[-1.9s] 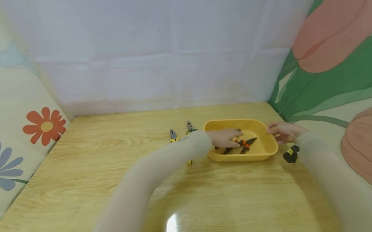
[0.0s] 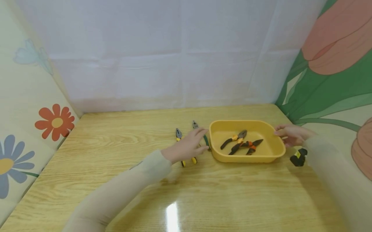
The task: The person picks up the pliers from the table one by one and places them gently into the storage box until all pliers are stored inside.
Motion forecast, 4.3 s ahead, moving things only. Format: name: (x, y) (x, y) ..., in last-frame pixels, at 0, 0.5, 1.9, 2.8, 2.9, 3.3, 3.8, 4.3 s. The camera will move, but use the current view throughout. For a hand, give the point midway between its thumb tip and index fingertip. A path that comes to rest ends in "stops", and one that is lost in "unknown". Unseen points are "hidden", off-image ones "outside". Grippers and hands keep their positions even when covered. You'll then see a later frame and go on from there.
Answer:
yellow and black pliers: (181, 141) (181, 141) (182, 143) (180, 142) (179, 142) (177, 140) (177, 136) (181, 134)
left hand: (211, 139) (203, 144) (195, 150) (186, 147) (186, 147) (184, 147) (184, 142) (187, 140)

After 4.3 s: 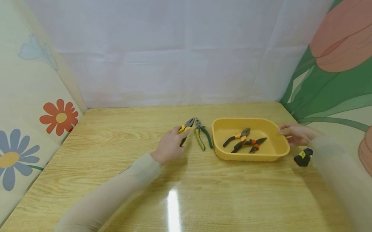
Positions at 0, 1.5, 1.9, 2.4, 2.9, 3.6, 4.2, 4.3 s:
yellow and black pliers: (183, 131) (209, 130) (214, 131) (220, 131) (225, 130) (232, 128) (237, 128) (237, 128)
left hand: (189, 138) (215, 138) (219, 139) (225, 139) (230, 138) (235, 136) (240, 135) (241, 134)

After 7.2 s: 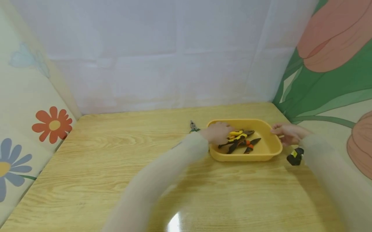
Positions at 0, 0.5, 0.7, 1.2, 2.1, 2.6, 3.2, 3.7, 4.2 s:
left hand: (236, 135) (215, 132) (211, 134) (210, 139) (211, 141) (209, 138) (205, 135) stops

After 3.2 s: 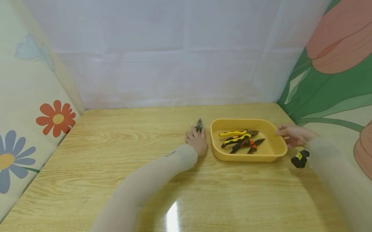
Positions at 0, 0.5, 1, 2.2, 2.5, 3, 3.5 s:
green-handled pliers: (199, 131) (200, 130) (198, 131) (192, 128) (191, 127) (188, 126) (188, 126)
left hand: (208, 134) (208, 134) (206, 133) (200, 131) (199, 130) stops

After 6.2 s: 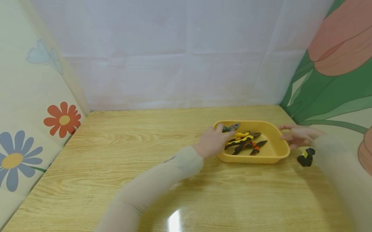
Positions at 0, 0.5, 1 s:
green-handled pliers: (226, 130) (235, 132) (240, 134)
left hand: (234, 138) (244, 142) (247, 141)

